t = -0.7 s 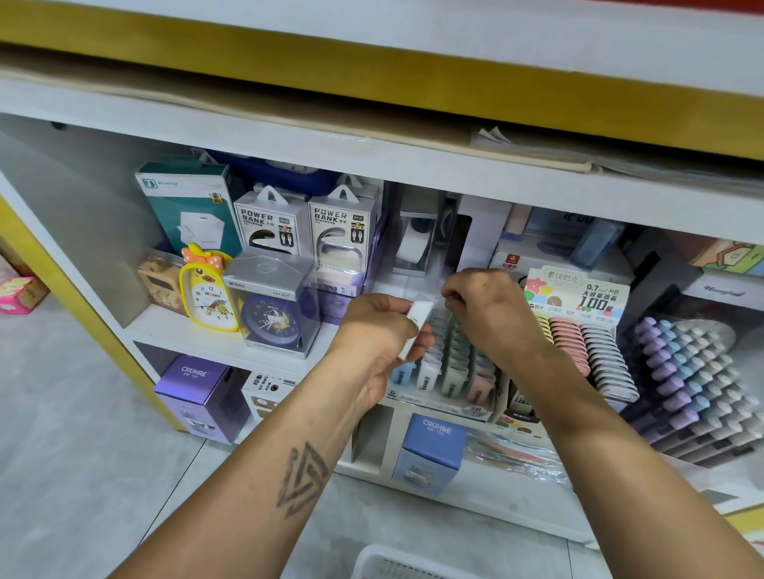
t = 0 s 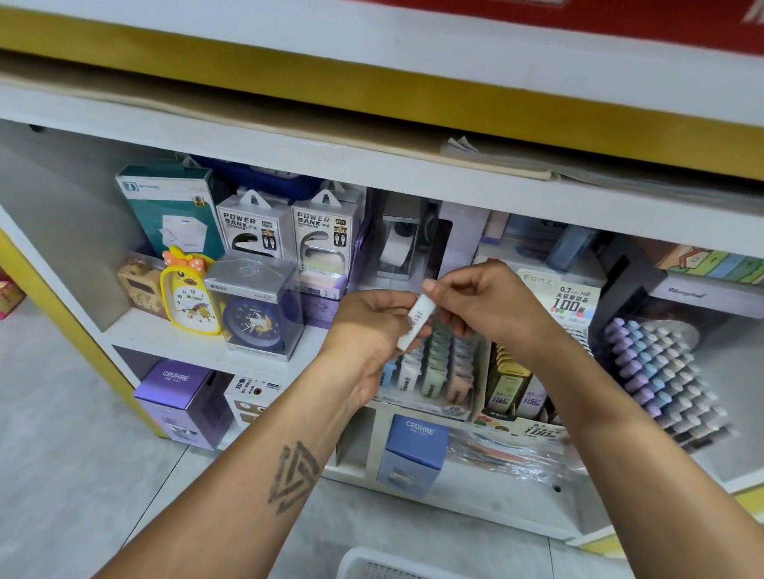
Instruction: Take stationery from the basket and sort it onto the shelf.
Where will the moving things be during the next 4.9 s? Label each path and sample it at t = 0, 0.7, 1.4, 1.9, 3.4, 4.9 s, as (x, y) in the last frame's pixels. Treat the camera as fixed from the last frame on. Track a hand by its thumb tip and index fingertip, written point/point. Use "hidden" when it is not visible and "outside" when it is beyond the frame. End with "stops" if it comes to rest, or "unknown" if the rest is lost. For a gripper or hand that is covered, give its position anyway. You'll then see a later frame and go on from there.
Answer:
small white pencil lead case: (415, 322) (450, 301) hidden hidden hidden hidden
left hand: (414, 325)/(425, 308) (432, 320)/(432, 307) (439, 375)/(447, 348) (440, 374)/(449, 341) (486, 350)/(475, 314) (525, 388)/(532, 317)
right hand: (425, 285)/(424, 306) (477, 287)/(475, 279) (480, 310)/(466, 299) (482, 313)/(466, 305) (563, 328)/(529, 314) (567, 390)/(568, 329)

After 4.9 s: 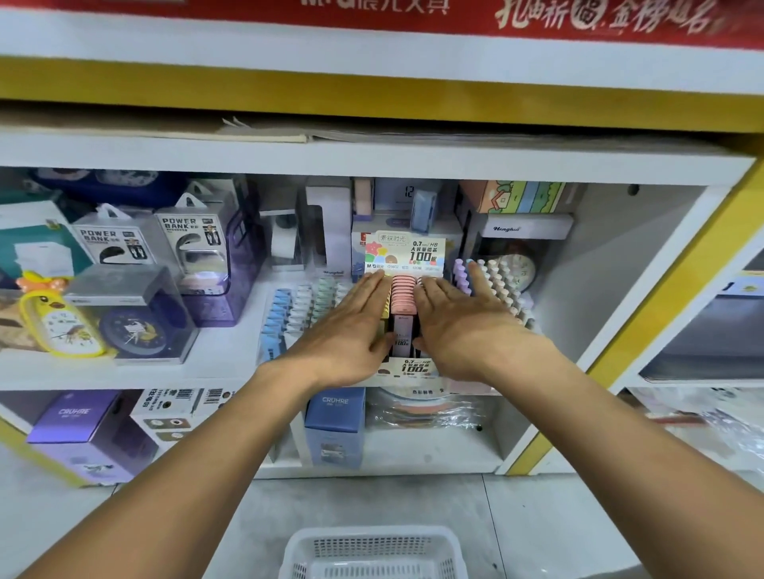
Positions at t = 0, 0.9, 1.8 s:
left hand: (389, 331)/(386, 271) (374, 296)/(372, 250) (433, 311)/(421, 271)
right hand: (419, 324)/(417, 275) (395, 274)/(404, 233) (443, 289)/(464, 254)

